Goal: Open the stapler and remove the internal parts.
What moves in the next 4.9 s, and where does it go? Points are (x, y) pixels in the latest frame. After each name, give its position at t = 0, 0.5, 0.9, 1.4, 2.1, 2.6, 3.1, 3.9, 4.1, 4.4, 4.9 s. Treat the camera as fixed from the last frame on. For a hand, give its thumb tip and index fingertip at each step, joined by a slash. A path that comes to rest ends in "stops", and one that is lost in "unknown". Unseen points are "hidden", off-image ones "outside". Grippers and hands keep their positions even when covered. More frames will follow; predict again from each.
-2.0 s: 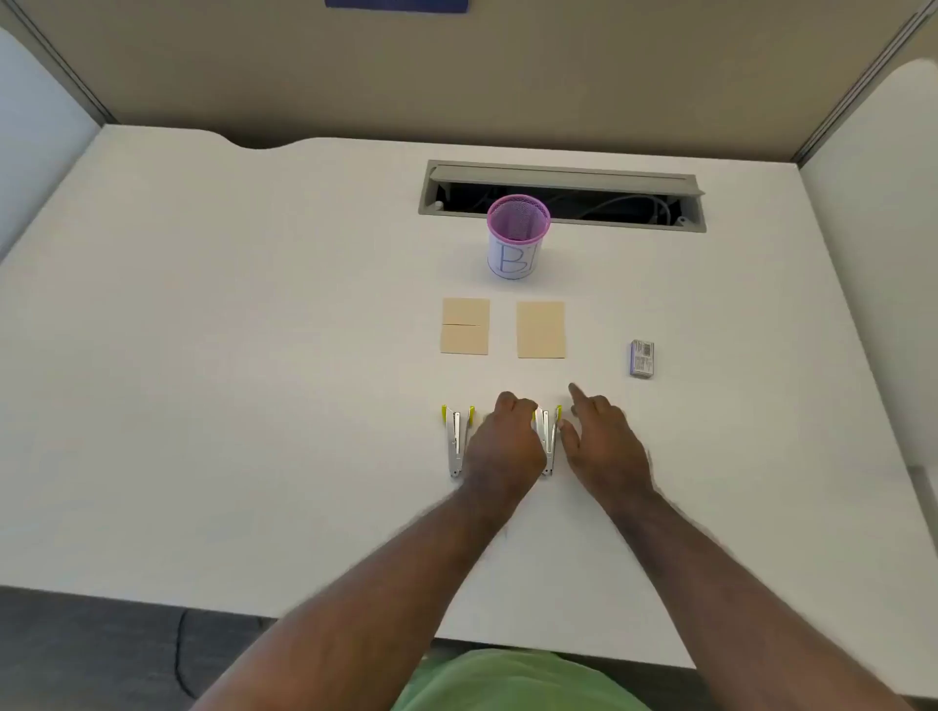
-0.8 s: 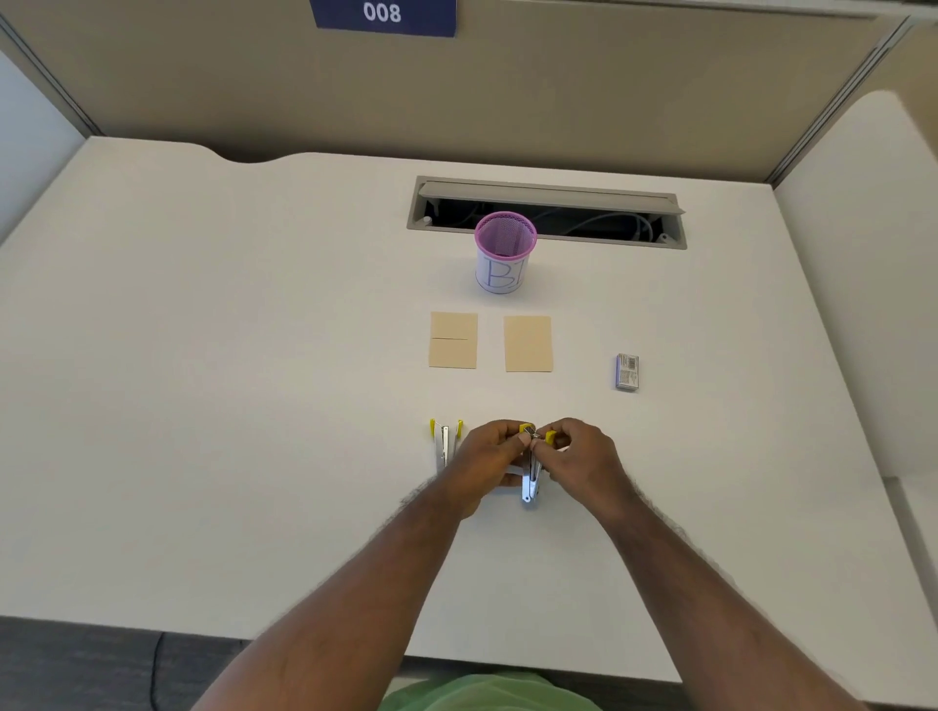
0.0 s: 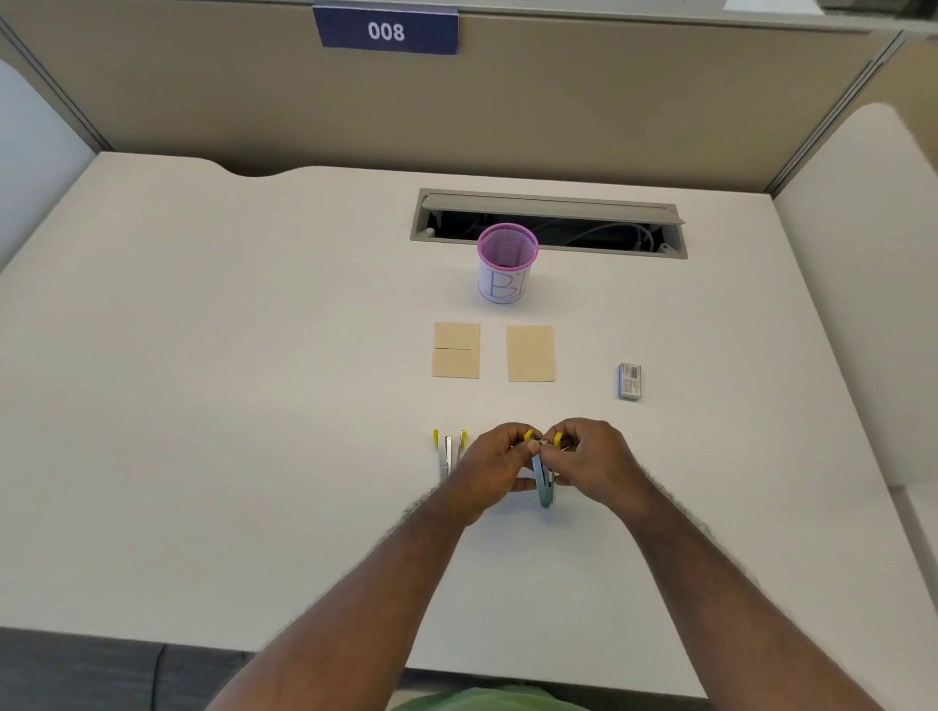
metal stapler with yellow tips: (544, 474) (547, 472) (542, 468) (546, 447) (541, 456) (532, 482) (536, 490) (532, 497) (520, 479) (521, 479) (535, 498)
left hand: (536, 444)/(543, 449) (533, 440)/(543, 445) (520, 430)/(532, 434) (489, 439)/(495, 431) (516, 472)/(549, 463) (532, 440)/(555, 442) (536, 441)/(558, 435) (528, 443)/(551, 442) (513, 432)/(533, 427) (515, 430)/(537, 425) (537, 448)/(562, 446)
right hand: (536, 447)/(545, 451) (536, 442)/(548, 447) (546, 437)/(546, 435) (573, 404)/(569, 387) (569, 396)/(557, 374) (546, 418)/(541, 389) (547, 441)/(535, 416) (540, 462)/(537, 460) (532, 473)/(535, 471) (525, 475)/(532, 458) (547, 449)/(538, 437)

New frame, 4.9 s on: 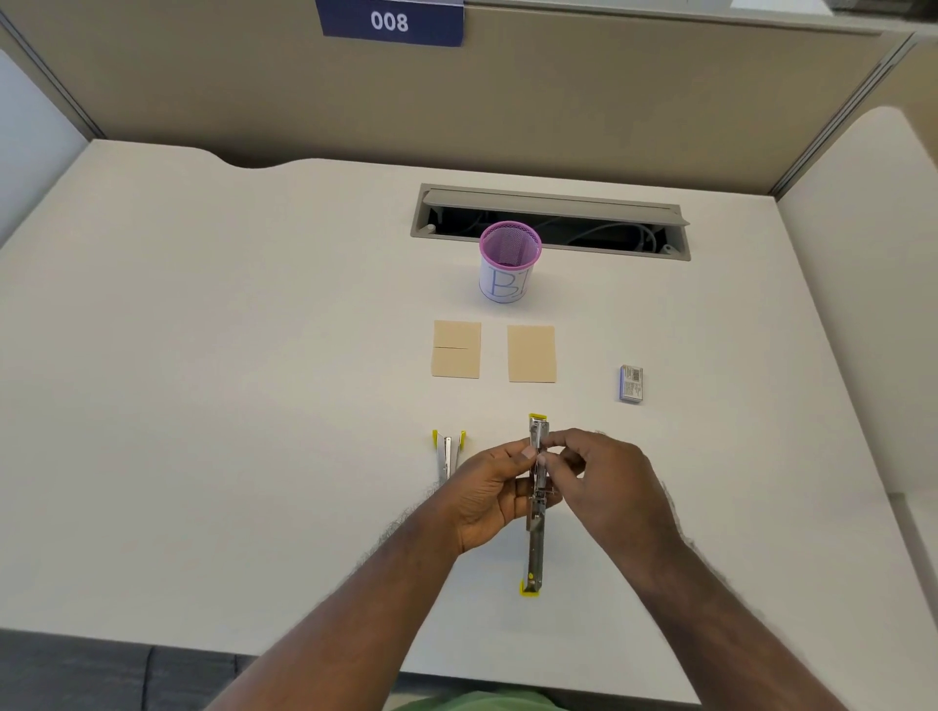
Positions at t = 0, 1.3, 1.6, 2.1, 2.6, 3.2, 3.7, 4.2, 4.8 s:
metal stapler with yellow tips: (536, 503) (541, 509) (543, 506) (536, 510) (543, 512) (543, 521) (542, 528) (541, 526) (533, 522)
left hand: (538, 452)/(563, 450) (539, 457)/(562, 451) (539, 451)/(563, 443) (534, 455)/(557, 450) (544, 461)/(566, 462) (544, 473)/(565, 478) (543, 480)/(565, 486) (544, 480)/(565, 486) (543, 476)/(559, 479)
right hand: (549, 453)/(539, 441) (553, 461)/(533, 455) (551, 458)/(532, 443) (544, 474)/(533, 476) (550, 465)/(549, 460) (550, 477)/(554, 483) (553, 489)/(561, 502) (552, 486)/(556, 492) (546, 485)/(555, 487)

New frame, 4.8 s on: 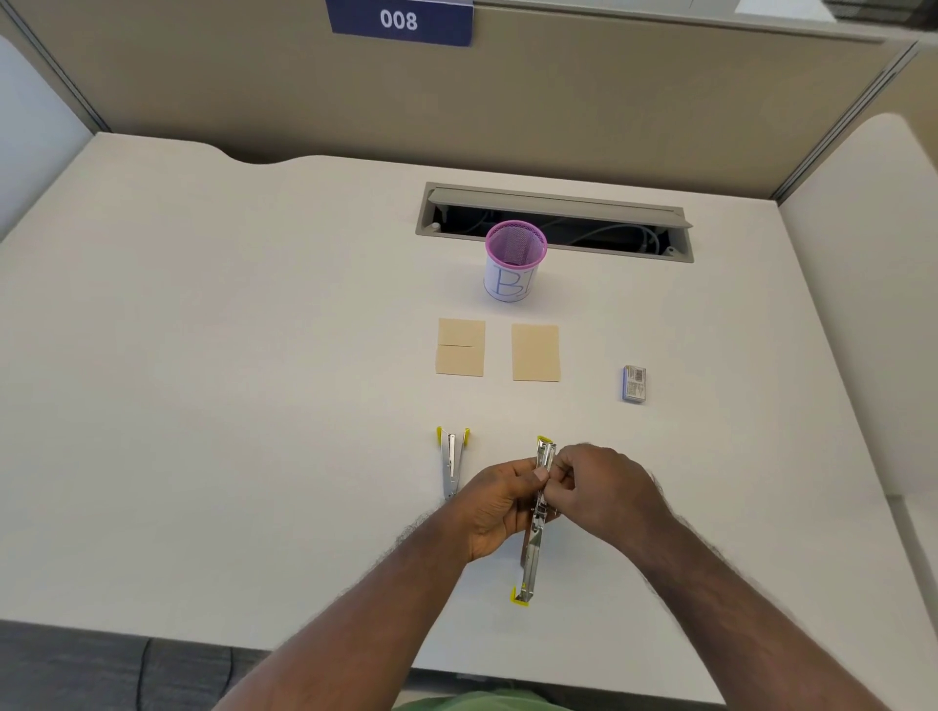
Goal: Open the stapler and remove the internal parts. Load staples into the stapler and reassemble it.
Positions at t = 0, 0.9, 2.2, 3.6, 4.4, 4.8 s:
metal stapler with yellow tips: (536, 519) (534, 495) (543, 486) stops
thin metal staple strip: hidden (570, 457) (602, 453) (520, 255) hidden hidden
left hand: (547, 473)/(563, 477) (541, 454)/(547, 456) (540, 438)/(534, 434) (432, 374)/(417, 352) (462, 376)/(449, 341) (523, 404)/(513, 361)
right hand: (550, 482)/(559, 485) (564, 467)/(552, 459) (575, 448)/(573, 442) (518, 248)/(524, 246) (648, 400)/(655, 357) (638, 423)/(647, 374)

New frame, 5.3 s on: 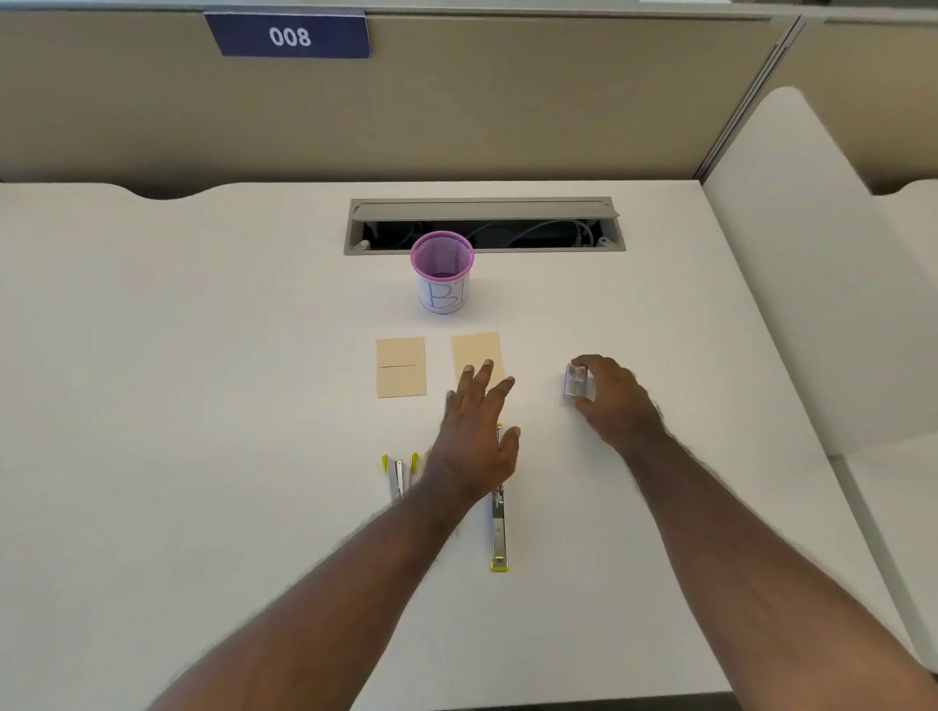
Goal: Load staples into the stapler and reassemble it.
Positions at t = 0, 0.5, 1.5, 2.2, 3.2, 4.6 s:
small staple box: (577, 381) (549, 397) (533, 380) (523, 378) (530, 388) (532, 384)
left hand: (512, 428)/(509, 377) (541, 396)/(551, 378) (518, 373)/(522, 357) (517, 371)/(517, 356) (524, 387)/(522, 367) (523, 379)/(525, 363)
right hand: (577, 399)/(575, 368) (553, 423)/(553, 353) (554, 420)/(561, 404) (556, 409)/(546, 395) (557, 395)/(566, 411) (577, 392)/(576, 394)

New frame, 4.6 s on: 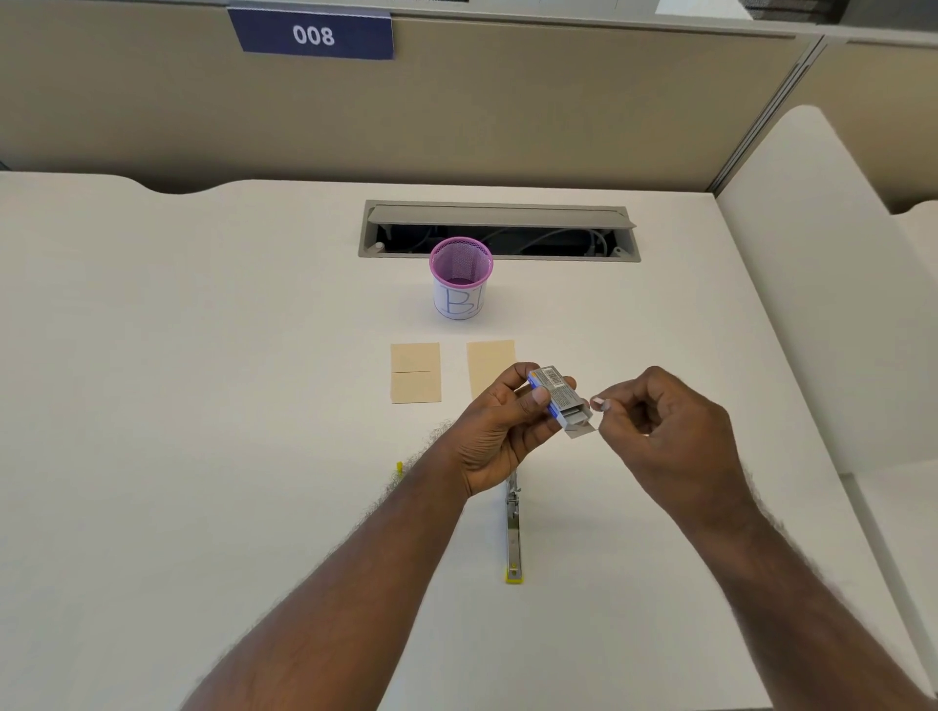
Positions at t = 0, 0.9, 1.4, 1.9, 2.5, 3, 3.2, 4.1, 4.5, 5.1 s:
metal stapler with yellow tips: (511, 504) (511, 504) (511, 504) (511, 504) (511, 504) (511, 504) (511, 504) (511, 507) (510, 508) (529, 520)
small staple box: (558, 399) (552, 392) (556, 405) (568, 426) (594, 416) (587, 399) stops
short strip of staples: (601, 405) (604, 434) hidden hidden hidden hidden hidden hidden hidden (536, 476)
left hand: (550, 393)/(550, 377) (539, 385)/(542, 372) (549, 397)/(554, 373) (564, 429)/(577, 400) (530, 424)/(529, 398) (510, 455)/(482, 399) (499, 473)/(492, 426) (493, 498)/(511, 504) (498, 480)/(506, 475) (524, 486)/(537, 478)
right hand: (610, 410)/(607, 412) (588, 441)/(589, 430) (585, 434)/(576, 425) (581, 450)/(571, 382) (599, 428)/(598, 408) (604, 409)/(595, 399) (601, 405)/(597, 381) (526, 482)/(519, 481) (525, 481)/(519, 478) (539, 479)/(539, 470)

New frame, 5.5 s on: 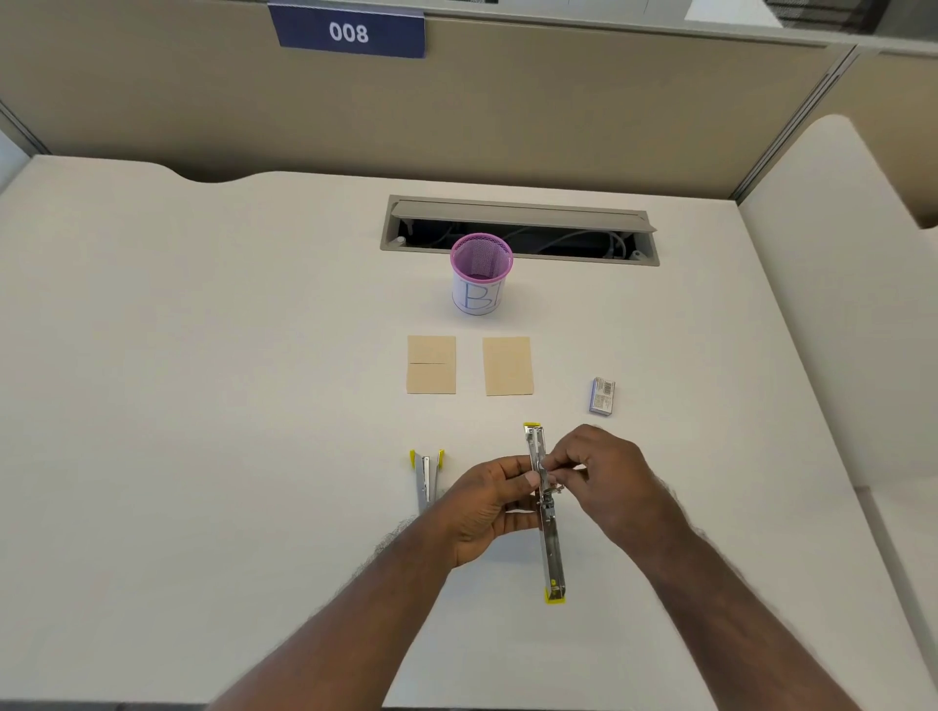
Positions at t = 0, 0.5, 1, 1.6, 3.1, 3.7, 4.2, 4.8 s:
metal stapler with yellow tips: (545, 509) (541, 511) (543, 506) (549, 513) (536, 512) (549, 508) (544, 494) (523, 468)
left hand: (544, 479)/(557, 473) (539, 480)/(553, 476) (544, 476)/(557, 472) (549, 482)/(565, 475) (535, 479)/(550, 469) (544, 466)/(561, 474) (535, 452)/(553, 455) (518, 433)/(531, 435)
right hand: (552, 474)/(545, 473) (546, 476)/(531, 475) (534, 478)/(549, 456) (549, 463)/(555, 446) (554, 456)/(560, 460) (554, 465)/(546, 461) (554, 477)/(552, 440) (555, 558)/(558, 501)

